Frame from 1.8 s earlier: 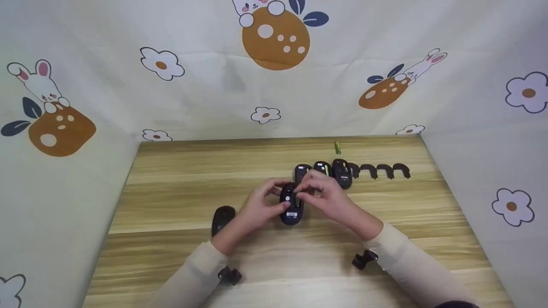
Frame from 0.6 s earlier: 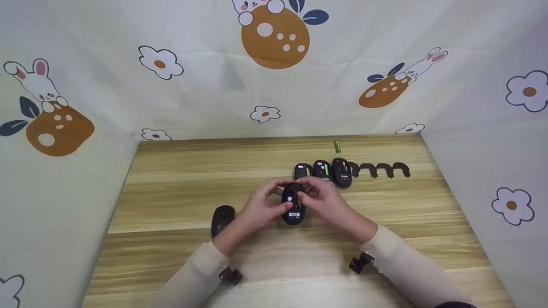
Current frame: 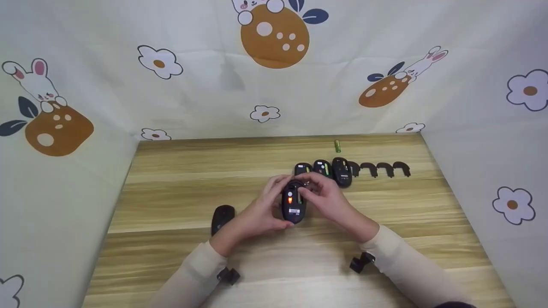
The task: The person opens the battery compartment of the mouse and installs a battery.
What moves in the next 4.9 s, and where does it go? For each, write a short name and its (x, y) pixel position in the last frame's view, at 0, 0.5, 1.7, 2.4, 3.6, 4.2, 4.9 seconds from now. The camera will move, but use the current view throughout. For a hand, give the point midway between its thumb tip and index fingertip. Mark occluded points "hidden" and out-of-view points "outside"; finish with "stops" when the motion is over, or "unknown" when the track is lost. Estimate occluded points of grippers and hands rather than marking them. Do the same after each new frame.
black wireless mouse with white label: (293, 203) (291, 198) (285, 184) stops
green battery: (300, 196) (296, 191) (289, 178) stops
left hand: (289, 202) (287, 199) (280, 187) (279, 182) (279, 184) (278, 182) (256, 190)
right hand: (293, 187) (290, 195) (284, 187) (282, 182) (283, 182) (285, 182) (283, 191)

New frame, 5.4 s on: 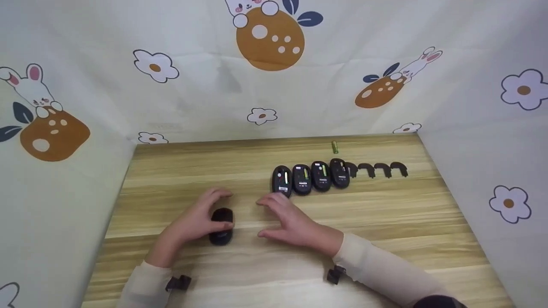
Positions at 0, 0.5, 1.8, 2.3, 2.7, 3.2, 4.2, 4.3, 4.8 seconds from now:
black wireless mouse: (221, 226) (221, 225) (238, 221) (253, 218) (263, 214) (276, 210) (284, 208) stops
left hand: (230, 211) (216, 226) (234, 222) (249, 219) (258, 215) (272, 211) (280, 211) stops
right hand: (254, 221) (235, 223) (237, 224) (253, 220) (263, 216) (276, 212) (285, 211) stops

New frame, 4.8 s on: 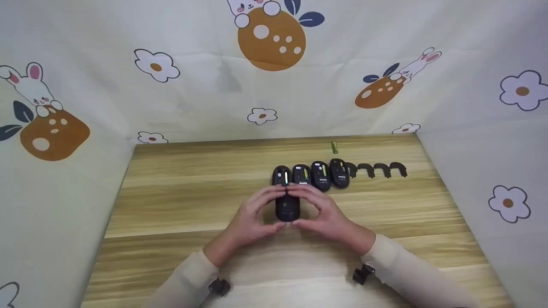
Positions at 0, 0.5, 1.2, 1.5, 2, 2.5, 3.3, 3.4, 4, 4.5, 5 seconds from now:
black battery cover: hidden hidden hidden (291, 198) (291, 196) (291, 196) (292, 196) (292, 196) (298, 189) (314, 182) (331, 180)
left hand: (281, 211) (282, 208) (283, 205) (284, 203) (284, 202) (284, 202) (284, 202) (284, 202) (284, 202) (280, 200) (279, 199)
right hand: (287, 211) (287, 208) (290, 204) (289, 202) (288, 202) (287, 203) (288, 201) (288, 201) (298, 193) (314, 185) (330, 182)

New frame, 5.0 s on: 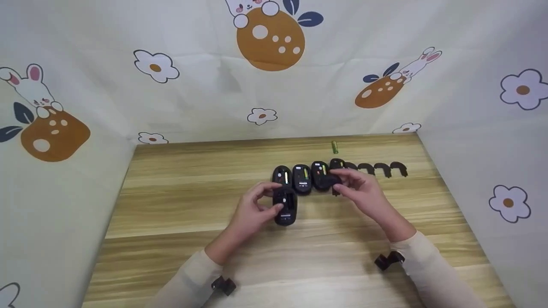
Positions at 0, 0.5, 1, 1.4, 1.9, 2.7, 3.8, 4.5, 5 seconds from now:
black battery cover: (330, 180) (349, 174) (367, 168) (382, 166) (401, 163) (419, 164) (416, 164) stops
right hand: (330, 182) (349, 178) (367, 171) (382, 169) (403, 166) (419, 166) (415, 166) stops

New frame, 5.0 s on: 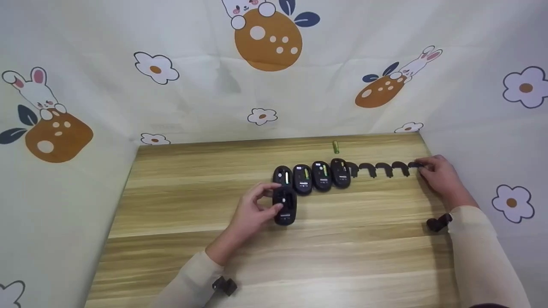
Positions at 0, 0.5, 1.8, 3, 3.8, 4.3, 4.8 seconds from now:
green battery: (336, 147) (336, 147) (336, 147) (337, 144) (329, 146) (311, 165) (294, 187)
right hand: (414, 167) (416, 164) (339, 145) (331, 149) (327, 145) (310, 164) (293, 184)

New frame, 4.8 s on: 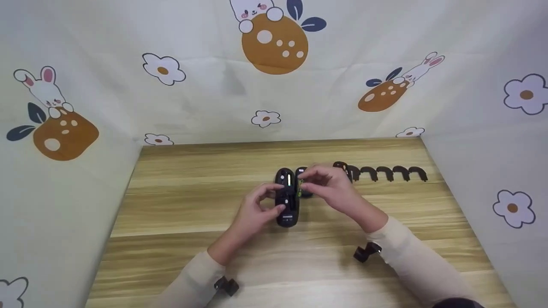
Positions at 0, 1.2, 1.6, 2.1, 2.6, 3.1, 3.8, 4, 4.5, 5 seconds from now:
black wireless mouse: (287, 207) (288, 207) (288, 208) (289, 208) (286, 207) (284, 206) (276, 202) (272, 199) (266, 193) (262, 188)
green battery: (299, 188) (294, 202) (294, 204) (295, 204) (292, 199) (289, 198) (281, 195) (276, 193) (270, 186) (267, 182)
left hand: (280, 200) (282, 200) (282, 200) (284, 201) (281, 199) (278, 195) (272, 205) (267, 203) (261, 197) (258, 191)
right hand: (296, 186) (287, 195) (287, 197) (288, 197) (284, 199) (283, 207) (276, 204) (271, 202) (266, 196) (261, 190)

